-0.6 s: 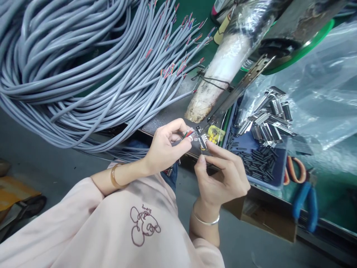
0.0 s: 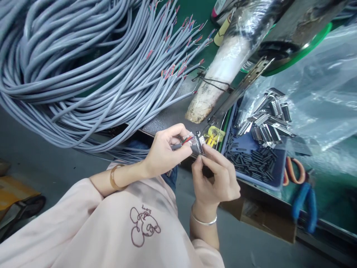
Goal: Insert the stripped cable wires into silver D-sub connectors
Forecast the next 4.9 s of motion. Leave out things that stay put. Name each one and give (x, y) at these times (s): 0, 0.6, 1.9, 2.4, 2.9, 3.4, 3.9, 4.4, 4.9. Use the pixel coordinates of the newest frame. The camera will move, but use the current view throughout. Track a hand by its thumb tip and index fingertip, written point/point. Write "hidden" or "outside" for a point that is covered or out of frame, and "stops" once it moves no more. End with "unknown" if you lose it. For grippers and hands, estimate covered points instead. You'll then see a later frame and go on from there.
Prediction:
right hand: (195, 154)/(197, 159) (197, 152)/(198, 158) (197, 149)/(199, 154) (193, 152)/(196, 157) (200, 154)/(203, 159) (195, 152)/(197, 155) (198, 147)/(199, 149) (196, 149)/(198, 151) (195, 147)/(197, 150)

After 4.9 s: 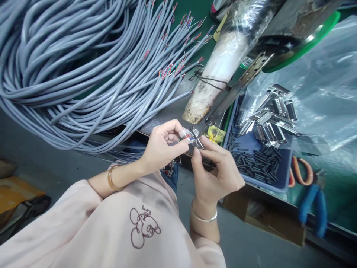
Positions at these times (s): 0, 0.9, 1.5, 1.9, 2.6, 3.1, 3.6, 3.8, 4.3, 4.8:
silver D-sub connector: (196, 138) (198, 137) (202, 145) (202, 155) (198, 157) (196, 160) (186, 169) (186, 169) (185, 160) (188, 156)
grey cable with stripped wires: (177, 141) (176, 141) (174, 151) (179, 158) (178, 159) (174, 160) (165, 163) (163, 164) (165, 162) (170, 162)
thin silver solder wire: hidden hidden hidden (235, 166) (219, 139) (208, 159) (223, 158) (215, 167) (200, 153) (204, 147)
left hand: (193, 145)/(181, 140) (192, 143)/(184, 144) (188, 158)/(188, 148) (188, 167)/(185, 156) (187, 168)/(188, 160) (184, 159)/(188, 158) (173, 172)/(174, 175) (175, 173)/(173, 175) (179, 170)/(173, 167) (186, 169)/(176, 159)
right hand: (193, 148)/(195, 152) (195, 147)/(197, 151) (201, 151)/(203, 157) (230, 197)/(217, 190) (201, 161)/(203, 153) (178, 167)/(176, 165) (228, 193)/(223, 182) (189, 191)/(188, 197) (181, 174)/(181, 181) (192, 162)/(195, 167)

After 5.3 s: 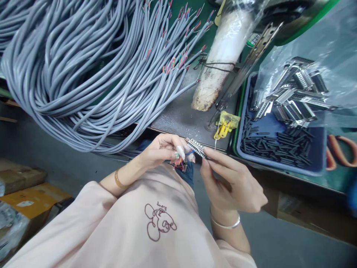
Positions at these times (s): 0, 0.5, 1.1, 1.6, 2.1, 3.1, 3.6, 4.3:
silver D-sub connector: (196, 147) (201, 143) (203, 141) (201, 136) (206, 124) (208, 123) (208, 123) (207, 130)
grey cable with stripped wires: (180, 155) (186, 151) (189, 147) (186, 143) (186, 132) (188, 131) (188, 130) (185, 136)
thin silver solder wire: (216, 138) (219, 126) (227, 145) (216, 130) hidden hidden hidden (221, 129)
left hand: (184, 157)/(178, 158) (202, 157)/(189, 152) (202, 153)/(193, 147) (201, 147)/(193, 144) (201, 130)/(192, 131) (204, 129)/(196, 130) (205, 129)/(194, 130) (200, 136)/(193, 137)
right hand: (200, 158)/(204, 165) (208, 152)/(211, 157) (225, 151)/(231, 156) (209, 145)/(211, 148) (209, 139)/(211, 146) (208, 134)/(211, 142) (209, 135)/(211, 141) (223, 146)/(225, 148)

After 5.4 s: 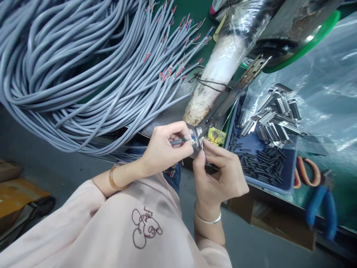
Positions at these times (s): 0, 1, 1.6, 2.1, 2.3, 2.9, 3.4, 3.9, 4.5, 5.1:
silver D-sub connector: (199, 138) (196, 149) (198, 167) (193, 157) (197, 156) (193, 152) (198, 140) (197, 137) (200, 136) (198, 151)
grey cable with stripped wires: (177, 142) (176, 150) (170, 171) (170, 164) (173, 163) (172, 152) (174, 144) (174, 143) (176, 142) (175, 153)
thin silver solder wire: hidden (234, 154) (215, 139) (223, 155) (225, 150) (215, 141) hidden hidden hidden hidden
left hand: (193, 144)/(185, 146) (187, 155)/(182, 153) (185, 180)/(191, 183) (183, 169)/(182, 169) (187, 170)/(186, 168) (187, 161)/(177, 157) (187, 145)/(184, 146) (188, 141)/(186, 144) (190, 141)/(187, 143) (190, 155)/(186, 154)
right hand: (197, 149)/(199, 160) (225, 185)/(214, 180) (202, 164)/(206, 172) (186, 167)/(185, 163) (191, 166)/(189, 168) (194, 166)/(195, 169) (198, 154)/(197, 160) (198, 149)/(198, 155) (196, 146)/(198, 151) (198, 155)/(200, 161)

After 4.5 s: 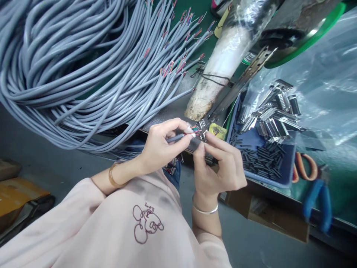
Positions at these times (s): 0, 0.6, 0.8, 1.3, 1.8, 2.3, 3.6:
silver D-sub connector: (202, 131) (199, 147) (198, 147) (198, 147) (200, 133) (201, 133) (207, 156)
grey cable with stripped wires: (177, 138) (176, 149) (176, 151) (175, 148) (178, 139) (179, 137) (178, 156)
left hand: (192, 136)/(189, 139) (192, 151)/(188, 150) (190, 155)/(187, 154) (193, 155)/(183, 151) (191, 143)/(186, 142) (192, 141)/(187, 139) (188, 164)/(192, 158)
right hand: (198, 142)/(200, 147) (199, 151)/(202, 156) (193, 153)/(197, 159) (201, 156)/(203, 160) (197, 144)/(199, 154) (194, 141)/(198, 150) (202, 157)/(206, 166)

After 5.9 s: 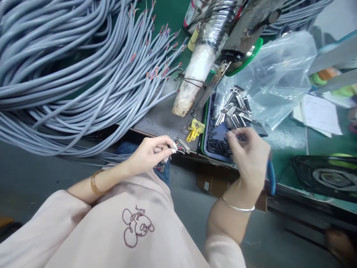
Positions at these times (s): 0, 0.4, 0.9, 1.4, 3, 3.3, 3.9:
silver D-sub connector: (182, 145) (184, 137) (184, 140) (184, 141) (184, 126) (186, 124) (187, 124)
grey cable with stripped wires: (165, 150) (165, 149) (166, 152) (165, 149) (169, 131) stops
black heat-shrink sleeve: hidden (190, 149) (176, 150) (181, 149) hidden hidden hidden
left hand: (175, 151)/(173, 151) (178, 148)/(174, 148) (174, 159)/(178, 151) (176, 150)/(176, 152) (184, 135)/(172, 133) (184, 132)/(172, 130) (184, 133)/(172, 129)

